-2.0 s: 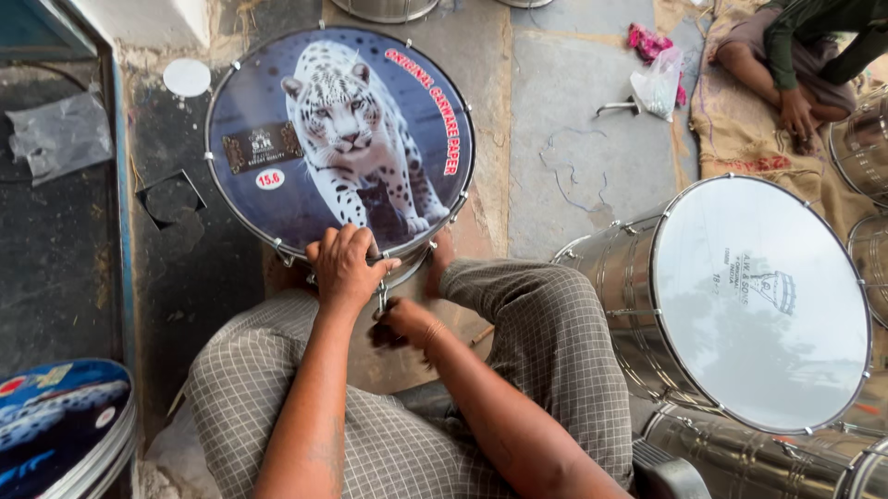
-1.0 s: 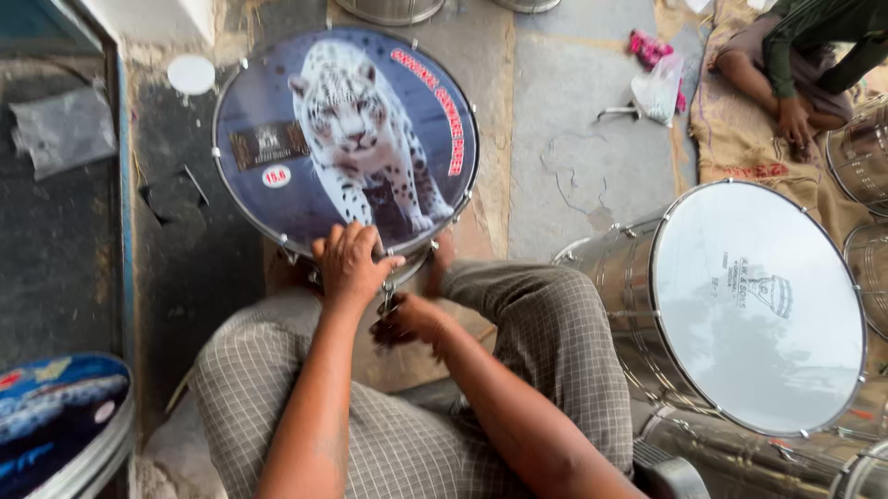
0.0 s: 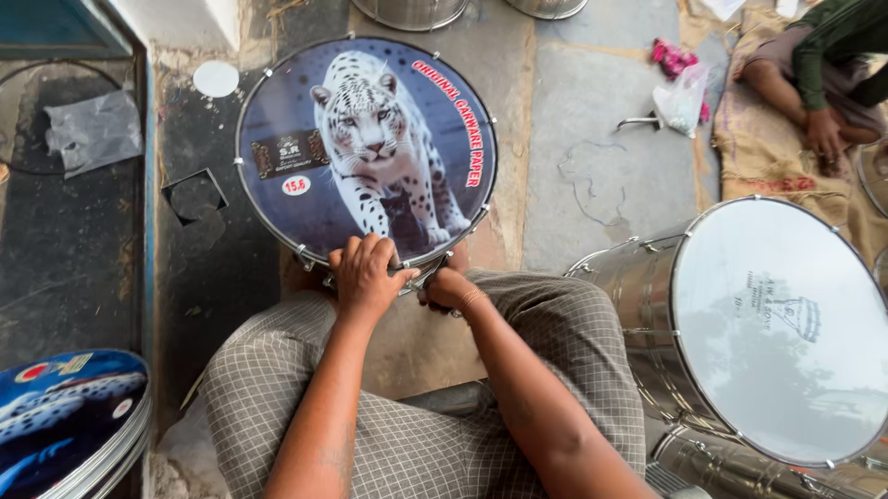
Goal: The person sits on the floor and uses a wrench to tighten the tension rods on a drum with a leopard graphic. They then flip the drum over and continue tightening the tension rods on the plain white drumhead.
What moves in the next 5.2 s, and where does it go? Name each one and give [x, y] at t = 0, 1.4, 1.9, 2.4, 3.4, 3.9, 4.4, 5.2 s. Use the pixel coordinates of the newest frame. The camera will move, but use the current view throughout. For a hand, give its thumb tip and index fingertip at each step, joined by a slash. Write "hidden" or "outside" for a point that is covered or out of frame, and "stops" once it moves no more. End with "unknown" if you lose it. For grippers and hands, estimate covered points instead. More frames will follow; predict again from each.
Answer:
small metal wrench: [423, 281] [413, 309] [420, 299] [428, 289] [407, 305] [457, 258] [499, 195] [418, 305]
left hand: [418, 274]/[392, 263] [416, 273]/[389, 262] [417, 271]/[391, 259] [415, 271]/[389, 260] [410, 249]/[354, 211] [265, 206]/[240, 212] [341, 255]/[332, 265] [411, 266]/[404, 259]
right hand: [424, 294]/[429, 301] [409, 324]/[409, 322] [375, 289]/[370, 287] [427, 297]/[427, 301] [407, 314]/[413, 328] [451, 247]/[444, 249] [483, 198]/[485, 203] [419, 299]/[411, 297]

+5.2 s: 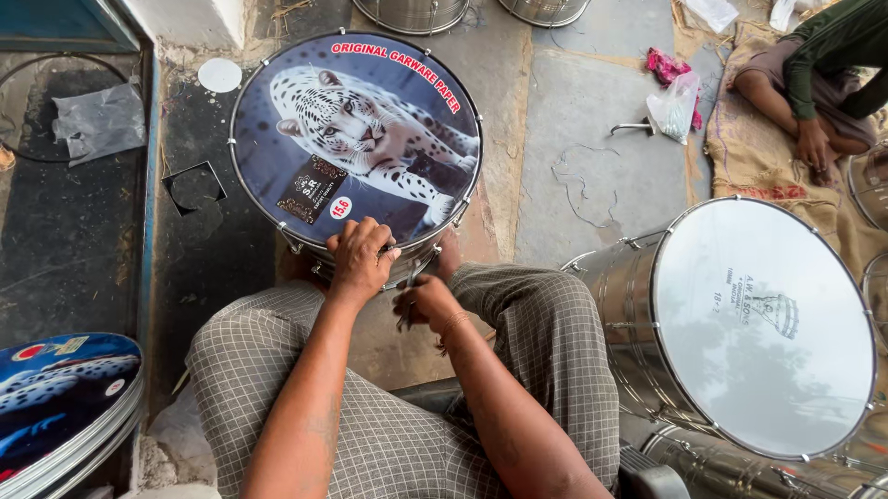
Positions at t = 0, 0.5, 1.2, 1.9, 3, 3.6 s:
steel drum with leopard graphic head: [357, 150] [359, 144] [358, 147] [358, 137] [361, 140] [361, 185]
small metal wrench: [407, 294] [371, 318] [377, 304] [372, 295] hidden hidden
left hand: [399, 252]/[392, 244] [397, 250]/[392, 241] [394, 254]/[390, 244] [395, 249]/[388, 239] [397, 251]/[389, 244] [339, 253]/[329, 252]
right hand: [408, 287]/[400, 285] [373, 293]/[372, 294] [372, 305]/[367, 307] [367, 302]/[364, 297] [356, 285]/[356, 282] [365, 294]/[365, 296]

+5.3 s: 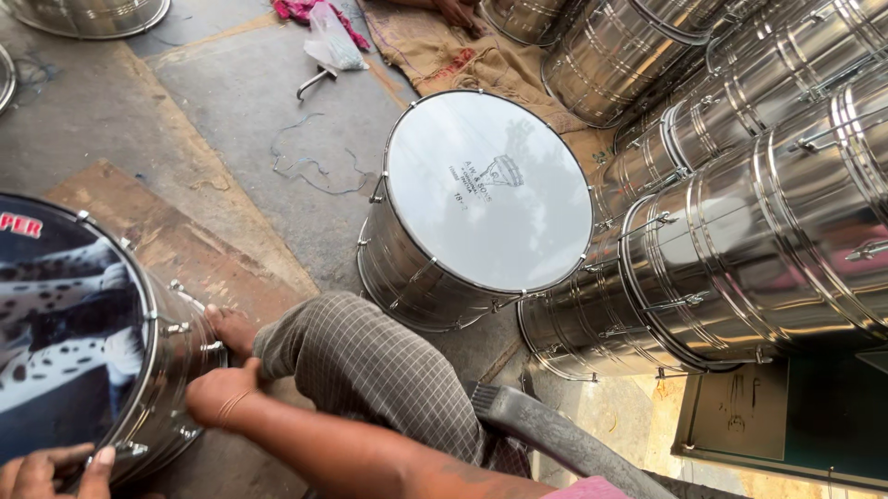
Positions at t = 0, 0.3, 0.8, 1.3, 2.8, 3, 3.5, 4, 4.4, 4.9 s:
steel drum with leopard graphic head: [55, 344] [27, 347] outside outside outside outside outside outside outside outside
small metal wrench: hidden [181, 452] [178, 478] [165, 462] [182, 422] [192, 434] [172, 443] [163, 470] [187, 435] [160, 472]
left hand: [105, 455]/[87, 471] [120, 443]/[96, 452] [111, 450]/[86, 455] [112, 451]/[86, 457] [115, 442]/[89, 450] [113, 443]/[86, 449] [113, 443]/[88, 450] [116, 440]/[90, 448] [116, 441]/[93, 449] [113, 440]/[85, 448]
right hand: [205, 410]/[207, 410] [184, 472]/[197, 469] [173, 494]/[178, 487] [151, 489]/[152, 478] [198, 411]/[208, 408] [209, 452]/[211, 451] [183, 462]/[181, 455] [151, 496]/[151, 495] [218, 448]/[203, 445] [144, 494]/[143, 498]

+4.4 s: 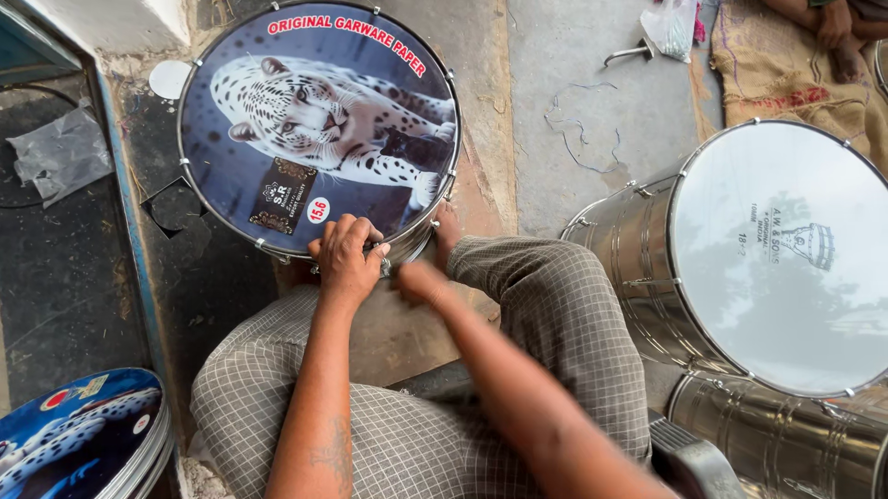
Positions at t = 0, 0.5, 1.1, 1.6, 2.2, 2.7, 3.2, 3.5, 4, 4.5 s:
small metal wrench: [391, 273] [377, 285] [409, 272] [403, 267] [397, 262] [393, 270] [389, 278] [416, 268] [417, 262] [419, 257]
right hand: [403, 297]/[394, 288] [363, 291]/[359, 293] [403, 289]/[407, 294] [355, 269]/[351, 272] [397, 267]/[397, 264] [360, 279]/[356, 275] [379, 289]/[379, 284] [404, 273]/[406, 276] [359, 279]/[357, 268] [422, 266]/[426, 261]

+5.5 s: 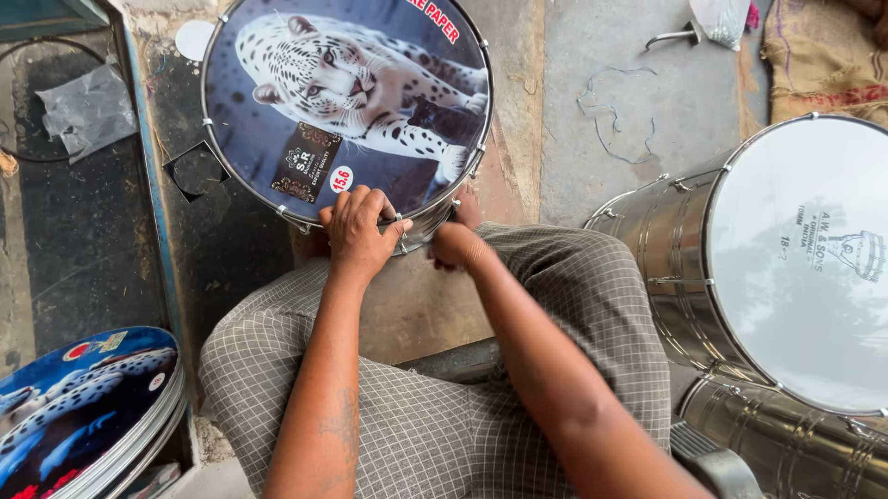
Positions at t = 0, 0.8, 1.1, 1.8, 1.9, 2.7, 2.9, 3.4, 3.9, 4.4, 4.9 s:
small metal wrench: [425, 245] [419, 248] [420, 263] [431, 233] [435, 246] [425, 238] [425, 259] [425, 257] [425, 255] [429, 252] [434, 249]
right hand: [434, 254]/[435, 247] [418, 257]/[423, 257] [416, 277]/[420, 277] [434, 240]/[438, 246] [437, 249]/[441, 255] [420, 242]/[432, 253] [415, 271]/[422, 275] [359, 254]/[364, 233] [423, 263]/[421, 272] [365, 261]/[368, 236] [427, 246]/[432, 265]

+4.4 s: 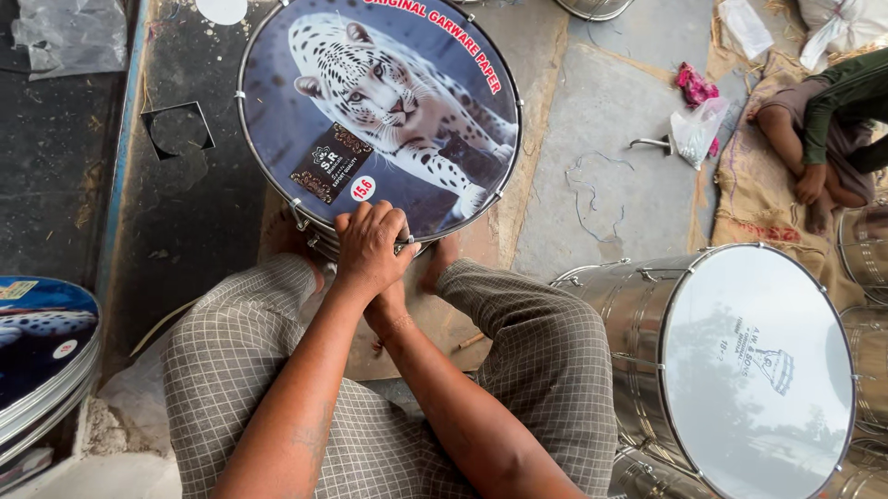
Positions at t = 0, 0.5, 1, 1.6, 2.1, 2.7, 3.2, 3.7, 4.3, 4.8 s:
steel drum with leopard graphic head: [379, 115] [383, 127] [386, 131] [387, 135] [389, 130] [389, 122] [386, 129] [388, 120] stops
small metal wrench: [415, 277] [422, 276] [440, 266] [464, 254] [378, 279] [416, 257] [378, 289] [417, 260] [373, 286] [387, 267]
left hand: [417, 247]/[401, 235] [413, 239]/[395, 229] [293, 188]/[278, 201] [409, 290]/[399, 205] [413, 255]/[389, 238] stops
right hand: [351, 271]/[360, 247] [416, 272]/[417, 291] [462, 226]/[457, 232] [452, 253]/[455, 240] [364, 292]/[363, 289] [412, 266]/[411, 264] [373, 296]/[370, 295] [406, 281]/[404, 281] [362, 293]/[361, 285] [361, 279]/[358, 277]

